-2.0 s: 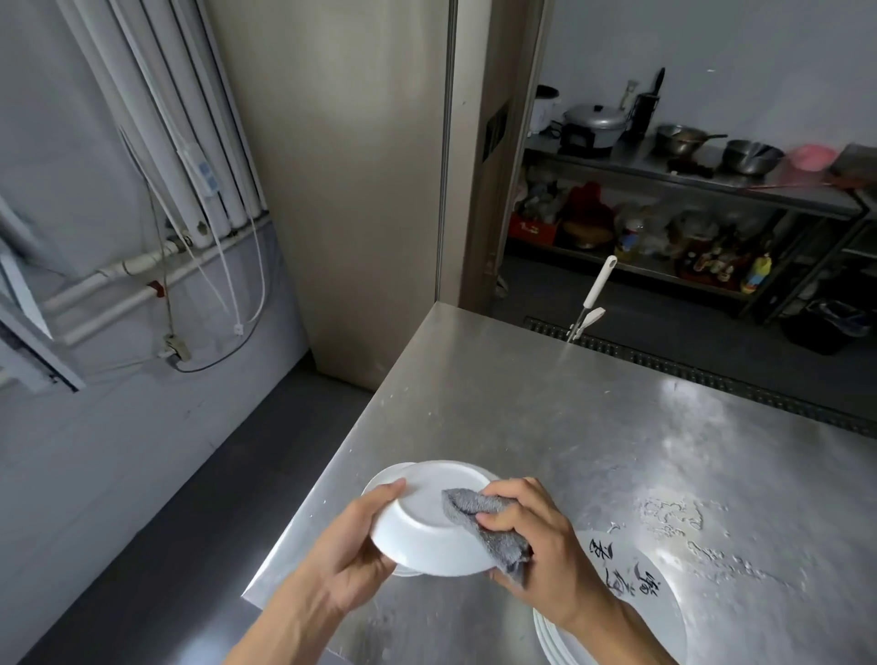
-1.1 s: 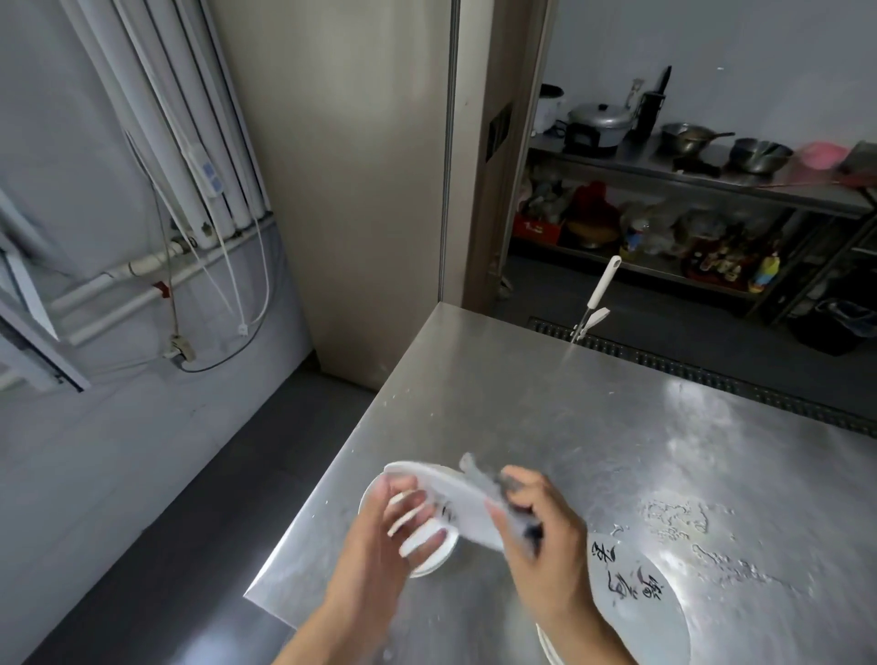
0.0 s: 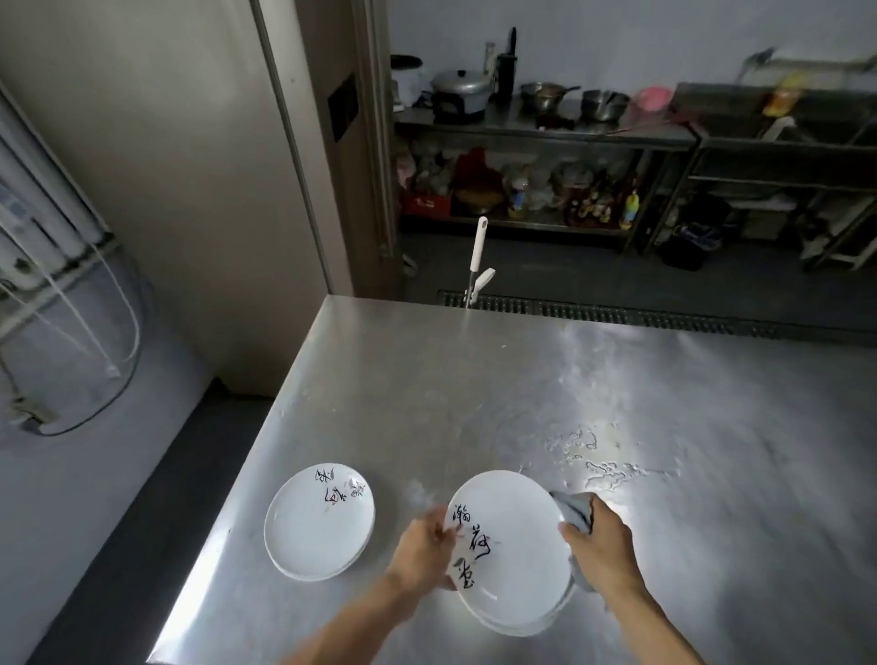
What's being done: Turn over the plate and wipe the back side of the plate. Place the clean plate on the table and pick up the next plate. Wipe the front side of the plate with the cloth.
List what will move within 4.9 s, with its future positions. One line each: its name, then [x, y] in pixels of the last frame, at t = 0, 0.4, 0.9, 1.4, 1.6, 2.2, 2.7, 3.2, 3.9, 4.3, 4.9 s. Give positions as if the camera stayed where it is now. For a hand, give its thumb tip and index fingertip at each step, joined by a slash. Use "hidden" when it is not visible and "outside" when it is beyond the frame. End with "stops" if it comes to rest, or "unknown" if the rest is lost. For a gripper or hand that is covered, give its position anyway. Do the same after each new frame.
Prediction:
white plate with black calligraphy: [319, 520] [319, 520] [319, 520] [315, 517] [317, 516] [338, 517] [327, 499] [311, 471] [351, 473] [326, 468] [333, 472]
gray cloth: [575, 518] [547, 494] [371, 506] [342, 509] [346, 505] [328, 482] [329, 483] [331, 484] [392, 433] [371, 459] [347, 481]
left hand: [451, 534]/[472, 521] [453, 540]/[463, 506] [267, 557]/[259, 533] [265, 555]/[271, 536] [265, 554]/[273, 537] [293, 548]/[302, 498] [281, 543]/[291, 485] [288, 533]/[274, 470] [286, 528]/[309, 485] [299, 530]/[301, 468] [304, 537]/[306, 468]
right hand: [567, 532]/[561, 506] [543, 510]/[533, 493] [367, 520]/[365, 508] [351, 531]/[342, 515] [354, 530]/[346, 518] [326, 503]/[321, 479] [348, 478]/[324, 450] [357, 489]/[341, 474] [397, 454]/[383, 433] [384, 472]/[368, 459] [391, 494]/[350, 474]

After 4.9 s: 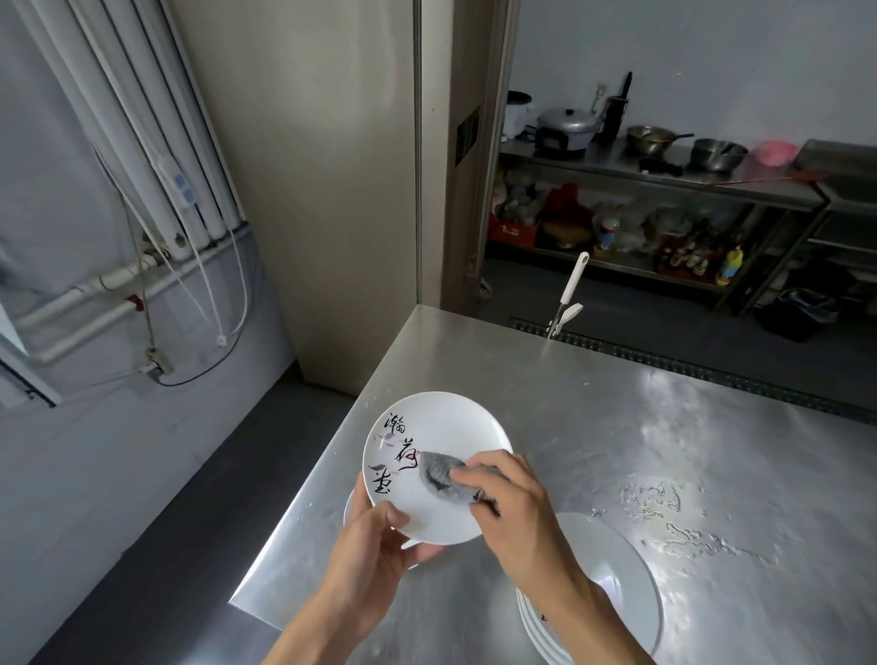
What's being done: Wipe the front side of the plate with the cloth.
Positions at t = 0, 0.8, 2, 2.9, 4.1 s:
white plate with black calligraphy: [437, 468] [422, 459] [435, 445] [399, 459] [430, 500]
gray cloth: [449, 479] [421, 501] [427, 512] [481, 538] [483, 517]
left hand: [408, 521]/[413, 458] [402, 514]/[416, 472] [412, 501]/[415, 461] [386, 511]/[396, 477] [407, 474]/[377, 461]
right hand: [488, 501]/[455, 472] [476, 512]/[438, 498] [452, 521]/[423, 490] [496, 529]/[476, 525] [457, 495]/[460, 487]

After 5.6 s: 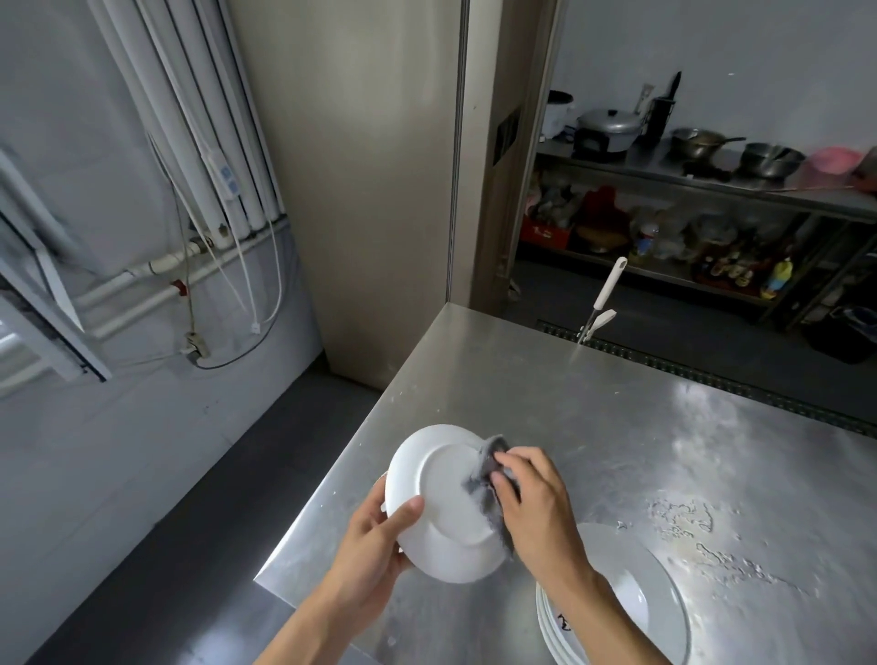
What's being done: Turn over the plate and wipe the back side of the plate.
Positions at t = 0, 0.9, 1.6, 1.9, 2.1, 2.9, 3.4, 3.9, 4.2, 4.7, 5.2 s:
white plate with black calligraphy: [451, 503] [440, 469] [445, 460] [438, 448] [438, 448] [460, 482] [460, 471] [461, 486] [462, 484] [482, 522] [506, 534]
gray cloth: [491, 483] [473, 475] [454, 508] [454, 494] [467, 493] [514, 477] [494, 492] [487, 506] [498, 502] [542, 502] [621, 565]
left hand: [427, 497]/[424, 467] [421, 486]/[433, 467] [417, 470]/[429, 458] [422, 466]/[421, 442] [440, 482]/[437, 458] [421, 462]/[431, 460] [445, 479]/[456, 468] [432, 483]/[443, 479] [442, 475]/[449, 481] [412, 498]/[435, 459] [441, 524]/[461, 482]
right hand: [499, 478]/[496, 460] [506, 477]/[477, 469] [470, 529]/[449, 484] [478, 500]/[456, 474] [491, 499]/[466, 476] [536, 501]/[509, 465] [507, 483]/[492, 479] [493, 499]/[484, 495] [498, 499]/[487, 488] [511, 479]/[518, 465] [569, 515]/[577, 501]

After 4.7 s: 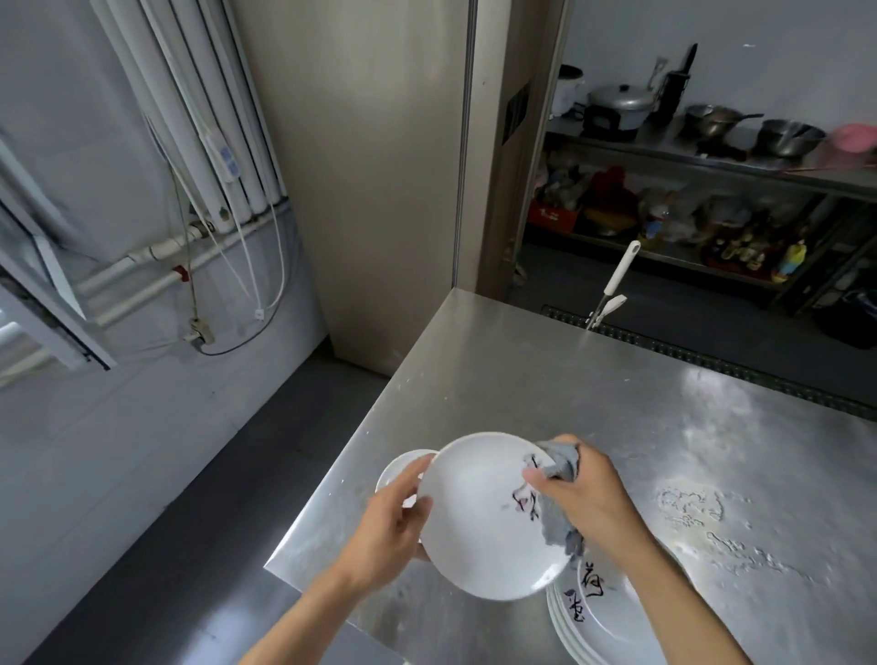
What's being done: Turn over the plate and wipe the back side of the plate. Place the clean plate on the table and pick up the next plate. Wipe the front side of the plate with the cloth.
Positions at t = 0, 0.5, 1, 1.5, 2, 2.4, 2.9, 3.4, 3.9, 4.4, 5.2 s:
white plate with black calligraphy: [495, 516] [519, 526] [629, 591] stops
white plate with black calligraphy: [410, 484] [410, 484] [410, 484] [410, 484] [410, 484] [410, 484] [423, 498] [434, 477] [413, 465] [417, 480] [419, 471]
gray cloth: [558, 496] [637, 559] [733, 663] [731, 622] [599, 523] [461, 504] [460, 515] [412, 480] [398, 496] [434, 444] [384, 448]
left hand: [424, 491]/[447, 452] [452, 517]/[473, 474] [556, 563]/[588, 541] [551, 565]/[591, 536] [490, 516]/[491, 501] [383, 508]/[388, 502] [377, 510]/[379, 494] [393, 489]/[412, 438] [365, 490]/[383, 429] [372, 509]/[387, 428] [378, 495]/[394, 430]
right hand: [525, 473]/[532, 458] [583, 508]/[592, 495] [693, 614]/[705, 627] [718, 625]/[718, 614] [591, 538]/[599, 507] [462, 496]/[466, 506] [465, 502]/[463, 510] [416, 470]/[403, 445] [415, 494]/[389, 479] [447, 451]/[429, 424] [415, 470]/[386, 451]

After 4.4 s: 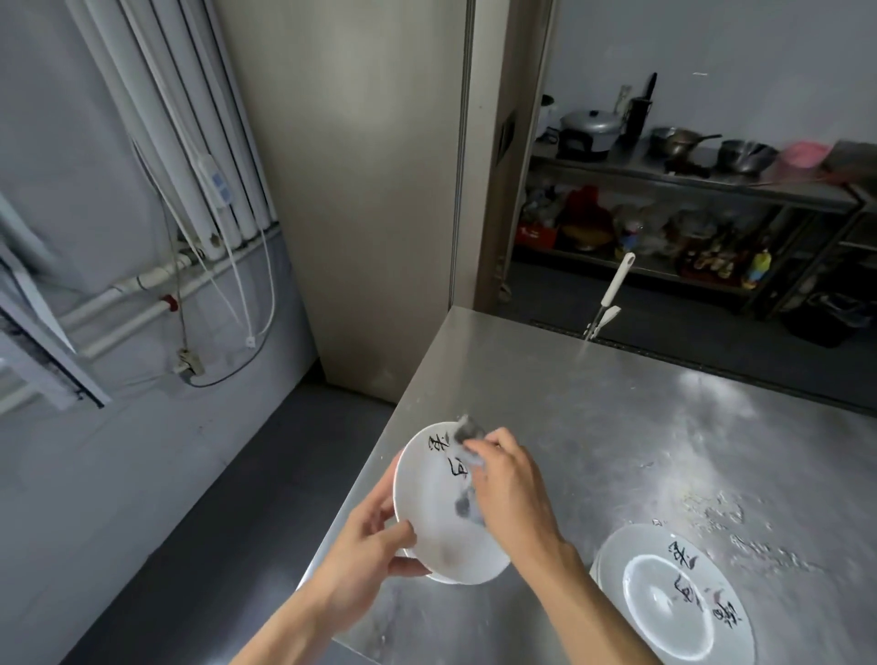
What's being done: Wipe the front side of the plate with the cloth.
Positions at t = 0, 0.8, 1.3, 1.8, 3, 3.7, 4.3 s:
white plate with black calligraphy: [459, 502] [458, 493] [426, 457] [424, 447] [453, 480] [449, 467] [458, 505]
gray cloth: [470, 463] [420, 471] [474, 491] [492, 474] [492, 482] [514, 555] [476, 476]
left hand: [418, 536]/[425, 449] [421, 521]/[430, 451] [399, 499]/[389, 427] [408, 502]/[395, 448] [423, 514]/[441, 469] [396, 459]/[385, 438] [426, 509]/[416, 493]
right hand: [484, 470]/[462, 443] [455, 492]/[422, 474] [491, 488]/[475, 489] [496, 476]/[489, 464] [503, 471]/[480, 456] [492, 467]/[508, 492] [469, 450]/[473, 427]

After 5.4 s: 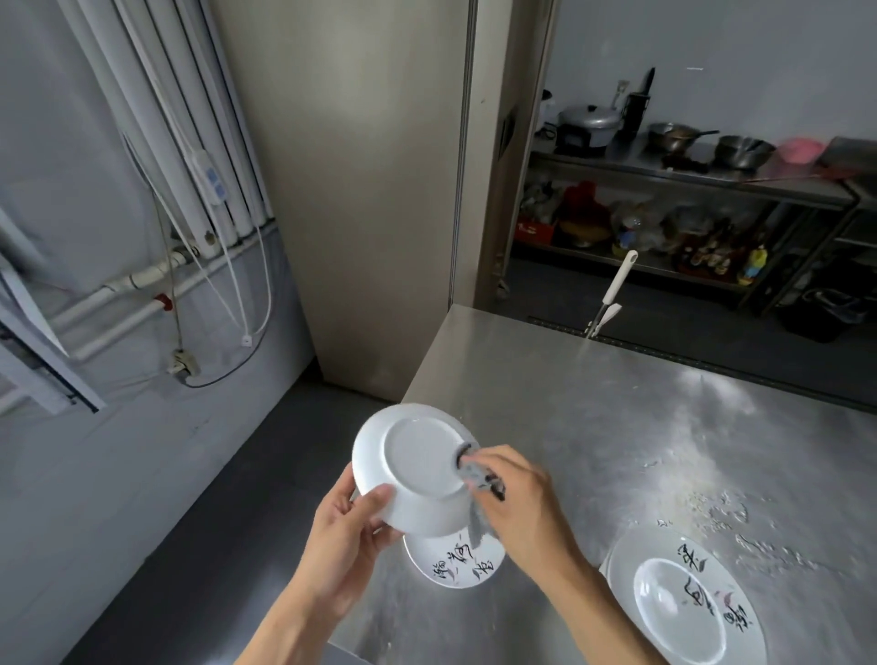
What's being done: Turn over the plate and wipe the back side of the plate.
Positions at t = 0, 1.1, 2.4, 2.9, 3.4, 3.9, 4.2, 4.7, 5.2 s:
white plate with black calligraphy: [418, 469] [451, 480] [457, 477] [445, 470] [439, 484] [449, 499] [477, 536] [418, 492] [504, 502]
gray cloth: [480, 491] [515, 490] [464, 519] [470, 507] [471, 523] [464, 544] [439, 526] [472, 551] [544, 584]
left hand: [396, 491]/[397, 452] [394, 464]/[418, 461] [428, 489]/[447, 477] [432, 487]/[437, 470] [431, 503]/[432, 486] [439, 518]/[435, 504] [448, 539]/[454, 508] [394, 503]/[394, 494] [428, 494]/[414, 465]
right hand: [489, 483]/[472, 460] [526, 488]/[504, 466] [483, 521]/[459, 500] [480, 507]/[458, 484] [473, 504]/[459, 480] [453, 528]/[452, 492] [434, 492]/[424, 478] [473, 562]/[463, 505] [550, 501]/[563, 530]

